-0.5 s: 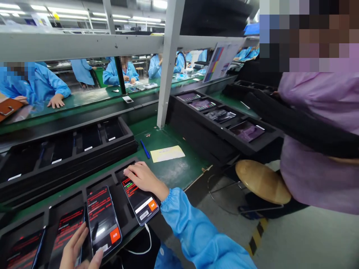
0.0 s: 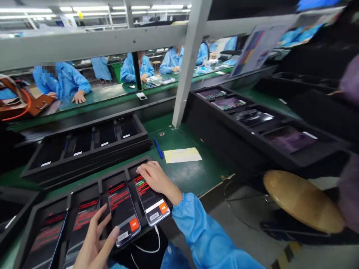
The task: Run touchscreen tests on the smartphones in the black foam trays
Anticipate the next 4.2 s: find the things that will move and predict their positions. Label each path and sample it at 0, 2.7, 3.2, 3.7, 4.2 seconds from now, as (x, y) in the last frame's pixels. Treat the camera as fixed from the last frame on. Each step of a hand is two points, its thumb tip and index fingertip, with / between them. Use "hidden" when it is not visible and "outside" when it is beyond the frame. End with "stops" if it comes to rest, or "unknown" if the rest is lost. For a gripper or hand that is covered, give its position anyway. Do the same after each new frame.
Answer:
right hand: (136, 168)/(137, 177) (142, 161)/(144, 166) (141, 160)/(142, 168) (139, 165)/(139, 173) (141, 168)/(140, 171)

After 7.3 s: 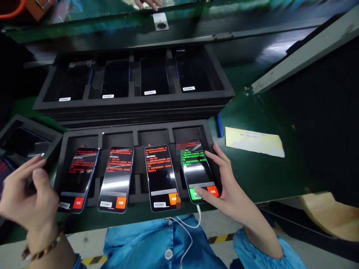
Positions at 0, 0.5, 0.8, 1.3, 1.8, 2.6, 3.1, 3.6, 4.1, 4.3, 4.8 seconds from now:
white cable: (190, 226) (200, 221) (194, 229) (184, 244) (184, 243) (170, 241) (177, 245) (180, 243) (161, 231) stops
right hand: (195, 185)/(205, 152) (206, 173)/(207, 149) (212, 169)/(208, 148) (155, 154)/(152, 145) (153, 152)/(151, 147) (150, 160)/(152, 147) (156, 182)/(147, 151) (156, 188)/(148, 171) (177, 223)/(167, 216) (173, 231)/(164, 213) (172, 239)/(160, 207)

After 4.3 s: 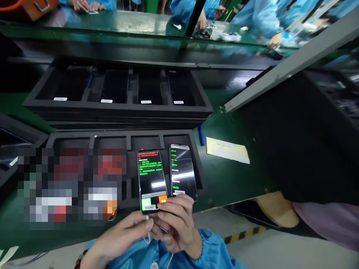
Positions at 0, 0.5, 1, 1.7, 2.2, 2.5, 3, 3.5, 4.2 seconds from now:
white cable: (149, 239) (147, 239) (143, 240) (142, 238) (156, 252) (142, 260) (137, 262) (136, 262) (141, 260)
left hand: (152, 221)/(161, 231) (150, 225)/(156, 231) (153, 224)/(157, 244) (149, 218)/(150, 236) (108, 225)/(116, 241) (81, 227)/(97, 221) (76, 227)/(97, 215) (74, 227)/(99, 220) (74, 221)/(99, 224)
right hand: (163, 234)/(155, 217) (163, 241)/(151, 211) (160, 243)/(148, 209) (160, 249)/(148, 212) (151, 221)/(144, 210) (112, 176)/(112, 158) (109, 163)/(109, 156) (110, 162)/(109, 155) (108, 159)/(106, 155)

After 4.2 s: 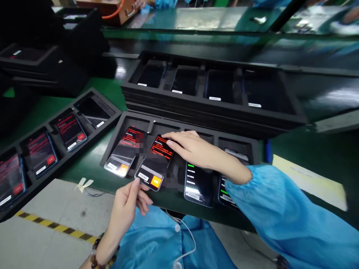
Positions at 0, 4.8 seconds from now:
white cable: (191, 236) (147, 196)
smartphone with lit test screen: (155, 162) (163, 165)
right hand: (167, 142)/(160, 138) (310, 128)/(274, 124)

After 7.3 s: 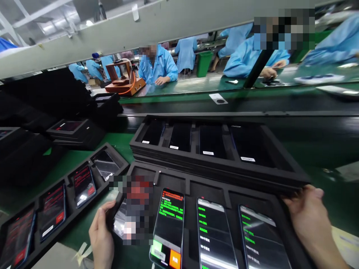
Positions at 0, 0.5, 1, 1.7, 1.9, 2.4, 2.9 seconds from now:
left hand: (101, 207)/(112, 206) (96, 204)/(103, 211) (142, 256)/(143, 247) outside/(150, 257) (142, 264)/outside (153, 264)/outside unknown

